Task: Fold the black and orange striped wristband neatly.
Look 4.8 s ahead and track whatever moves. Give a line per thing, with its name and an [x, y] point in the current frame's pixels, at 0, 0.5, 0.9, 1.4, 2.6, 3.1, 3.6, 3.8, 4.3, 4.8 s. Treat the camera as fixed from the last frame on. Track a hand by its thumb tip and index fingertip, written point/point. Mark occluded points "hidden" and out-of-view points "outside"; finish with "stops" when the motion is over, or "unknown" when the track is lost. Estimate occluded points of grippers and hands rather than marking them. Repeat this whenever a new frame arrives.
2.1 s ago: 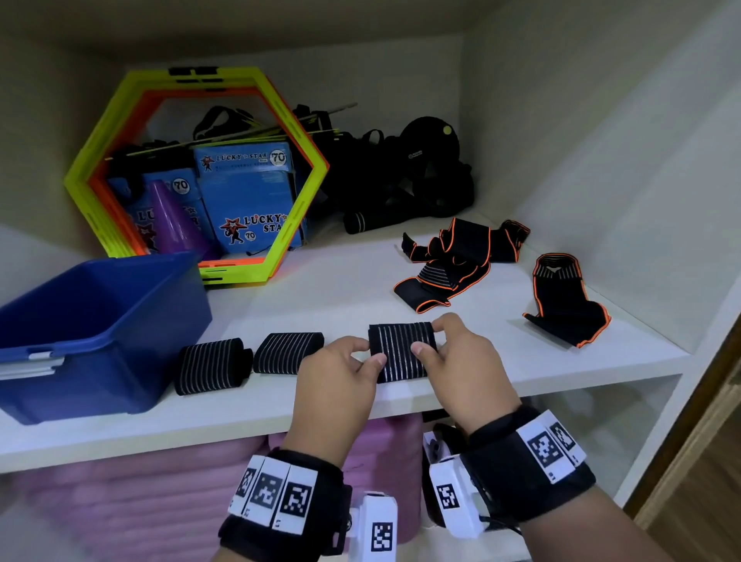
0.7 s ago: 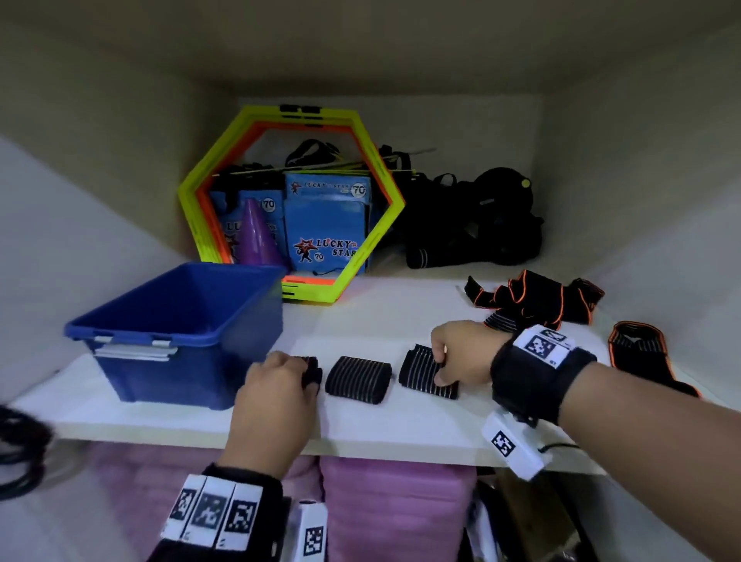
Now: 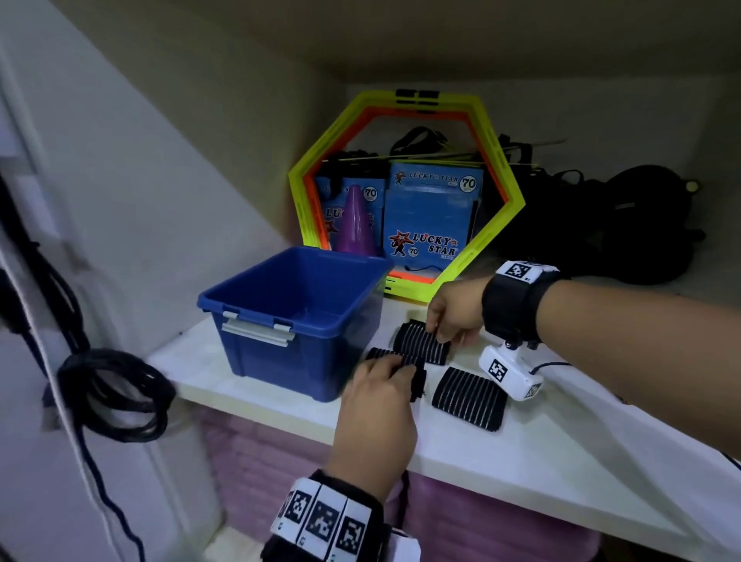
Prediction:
black and white striped wristband: [420, 343] [532, 371] [648, 399] stops
black wristband with orange edges: [717, 348] [715, 354] [714, 358] [699, 386] [659, 380] [602, 393] [610, 382] [625, 381] [667, 379] [712, 359]
left hand: [393, 402]/[415, 375] [442, 362]/[457, 351] [653, 387]/[639, 377] [662, 416]/[644, 397] [629, 288]/[627, 285] [602, 338]/[601, 335] [604, 314]/[588, 290] [632, 305]/[620, 291] [656, 292]/[675, 298] [689, 265]/[698, 300]
right hand: [442, 340]/[434, 336] [540, 313]/[531, 314] outside [698, 364]/[684, 359] outside [627, 412]/[627, 381] [670, 404]/[660, 361] [677, 380]/[679, 334] outside outside

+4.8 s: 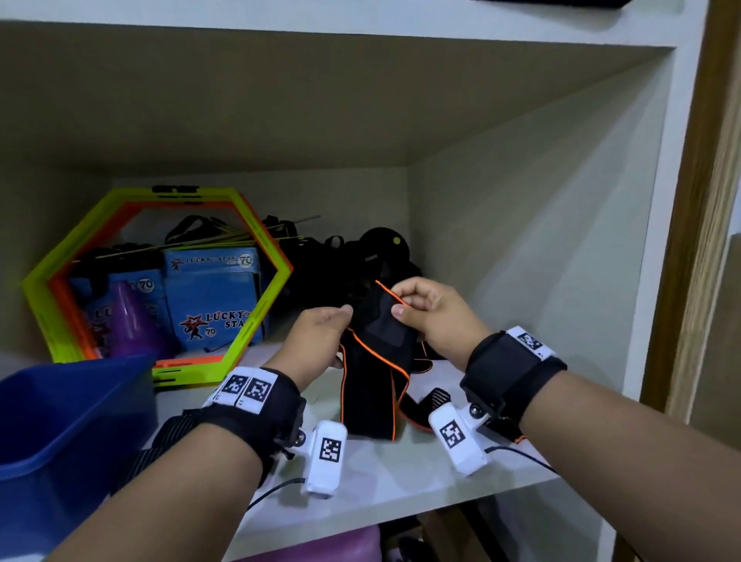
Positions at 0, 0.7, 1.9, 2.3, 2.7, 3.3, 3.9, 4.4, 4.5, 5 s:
black wristband with orange edges: [376, 365] [366, 368] [330, 340] [329, 341] [333, 423] [341, 432] [349, 445] [350, 444] [351, 445] [347, 441]
left hand: [350, 306]/[361, 328] [343, 300]/[341, 282] [298, 258]/[307, 251] [312, 337]/[308, 317] [341, 508]/[331, 498] [307, 378]/[306, 383] [315, 377]/[307, 373] [315, 370]/[322, 370] [316, 370]/[322, 369] [326, 385]/[322, 394]
right hand: [395, 310]/[391, 303] [360, 322]/[379, 302] [330, 273]/[341, 263] [337, 348]/[345, 309] [380, 501]/[372, 480] [366, 398]/[366, 383] [360, 374]/[357, 374] [362, 377]/[353, 375] [361, 376]/[351, 373] [354, 398]/[359, 399]

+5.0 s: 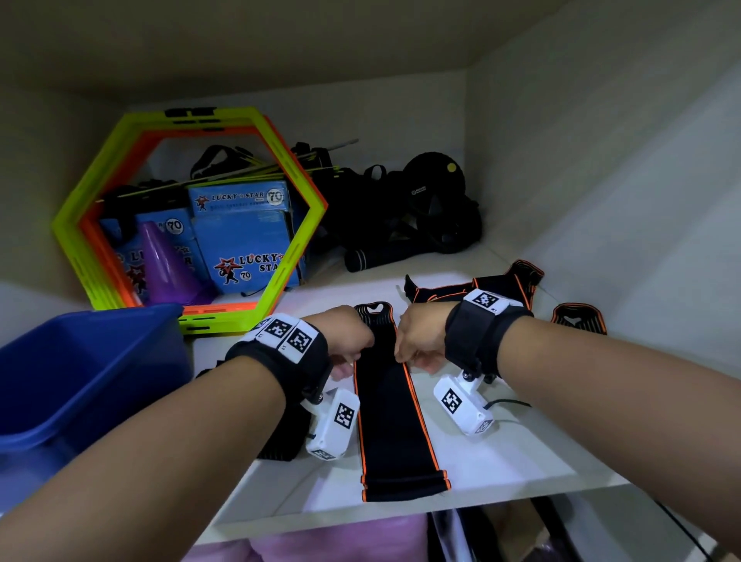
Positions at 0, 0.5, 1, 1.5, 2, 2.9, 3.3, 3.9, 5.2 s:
black wristband with orange edges: [390, 406] [390, 402] [390, 409] [383, 411] [375, 407] [379, 403] [385, 403] [387, 403] [383, 410]
left hand: [366, 344]/[362, 352] [371, 369]/[373, 369] [363, 376]/[368, 380] [383, 518]/[387, 468] [363, 467]/[350, 459] [360, 469]/[375, 448] [370, 493]/[374, 445] [373, 445]/[354, 449] [386, 500]/[368, 434]
right hand: [399, 360]/[404, 360] [419, 381]/[412, 384] [431, 387]/[413, 376] [436, 519]/[424, 474] [422, 450]/[439, 489] [412, 457]/[405, 449] [401, 498]/[403, 442] [417, 430]/[436, 411] [407, 478]/[407, 429]

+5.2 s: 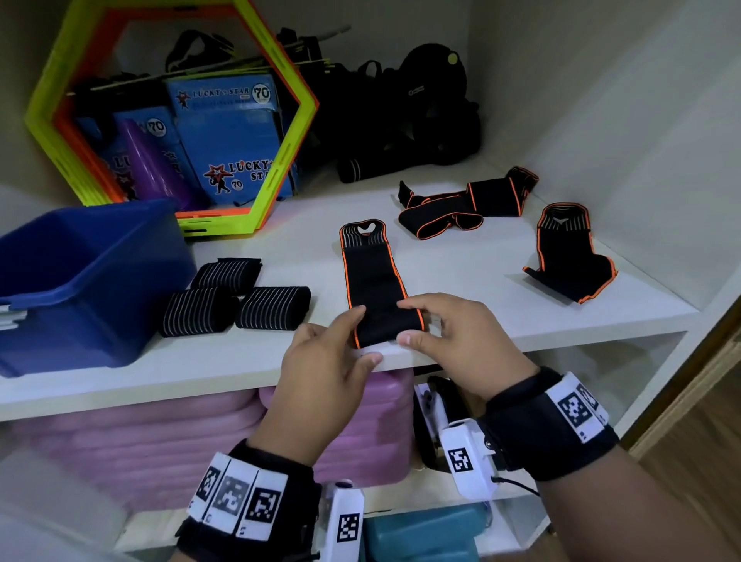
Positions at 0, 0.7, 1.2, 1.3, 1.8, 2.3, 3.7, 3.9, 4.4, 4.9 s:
black wristband with orange edges: [376, 285] [381, 294] [382, 292] [383, 291] [398, 287] [399, 286] [415, 296] [419, 303] [421, 296] [406, 296]
left hand: [379, 355]/[363, 305] [359, 315]/[346, 309] [359, 323]/[357, 304] [362, 323]/[365, 306] [380, 336]/[378, 299] [386, 338]/[381, 302] [387, 284]/[376, 313] [391, 284]/[373, 317] [386, 293]/[386, 298] [336, 286]/[334, 286]
right hand: [397, 334]/[398, 300] [396, 299]/[417, 301] [403, 311]/[399, 290] [406, 311]/[400, 294] [413, 310]/[405, 294] [414, 316]/[410, 298] [443, 279]/[464, 318] [441, 284]/[472, 319] [441, 298]/[445, 302] [425, 300]/[437, 296]

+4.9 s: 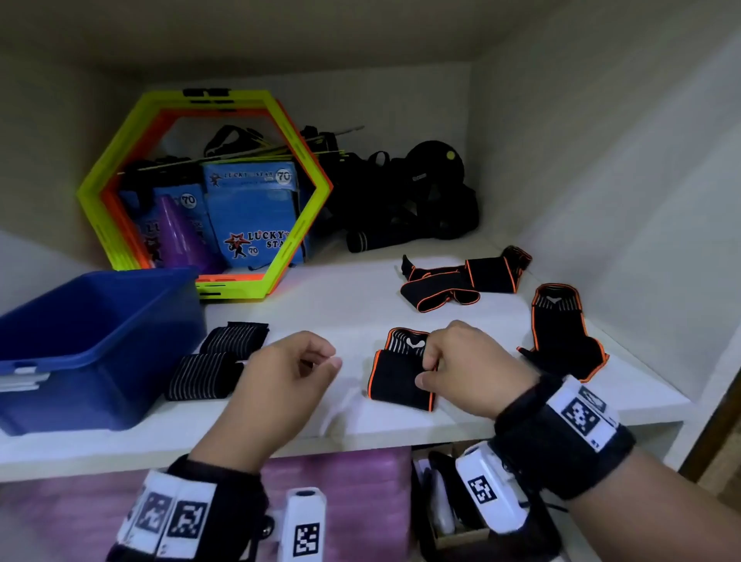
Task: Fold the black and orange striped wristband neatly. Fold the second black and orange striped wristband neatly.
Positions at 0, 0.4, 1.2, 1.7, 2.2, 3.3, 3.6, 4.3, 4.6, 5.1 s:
black wristband with orange edges: [402, 373] [341, 341] [280, 324] stops
black wristband with orange edges: [439, 292] hidden hidden [446, 288] [452, 285] [408, 330] [401, 330] [419, 354] [421, 342] [434, 344]
black wristband with orange edges: [490, 275] [490, 275] [493, 272] [496, 270] [489, 272] [477, 286] [484, 299] [456, 299] [447, 285] [460, 270]
left hand: [336, 360]/[334, 360] [211, 381]/[214, 366] [288, 290]/[273, 305] [419, 297]/[412, 282] [432, 308]/[423, 292] [371, 319]/[366, 324] [420, 308]/[403, 297] [420, 319]/[406, 311] [403, 301]/[388, 300] [377, 260]/[387, 253]
right hand: [420, 376]/[432, 373] [345, 338]/[358, 325] [376, 282]/[383, 284] [524, 281]/[533, 285] [494, 282]/[510, 280] [489, 273]/[480, 274] [493, 298]/[497, 289] [450, 292]/[453, 285] [446, 279]/[428, 269] [441, 254]/[433, 233]

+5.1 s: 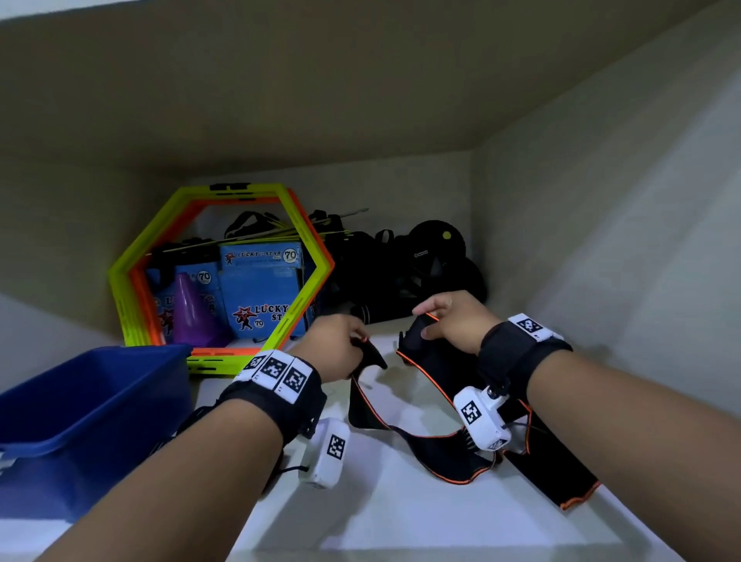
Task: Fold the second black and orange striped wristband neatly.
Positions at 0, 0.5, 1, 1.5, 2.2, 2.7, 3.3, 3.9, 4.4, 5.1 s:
black wristband with orange edges: [411, 440] [384, 383] [375, 383] [369, 397] [365, 425] [365, 440] [356, 432] [357, 445] [339, 486] [353, 316]
black wristband with orange edges: [438, 359] [487, 345] stops
left hand: [355, 345]/[367, 337] [367, 312]/[351, 325] [359, 298]/[356, 302] [333, 289]/[325, 299] [332, 312]/[328, 329] [345, 323]/[334, 333] [337, 337]/[326, 314] [336, 328]/[339, 290] [317, 393]/[319, 348] [328, 271]/[306, 225]
right hand: [423, 339]/[414, 317] [386, 327]/[391, 314] [381, 311]/[385, 297] [372, 328]/[369, 321] [378, 366]/[372, 346] [369, 366]/[373, 347] [370, 362]/[372, 328] [368, 325]/[368, 294] [352, 391]/[350, 356] [371, 291]/[371, 254]

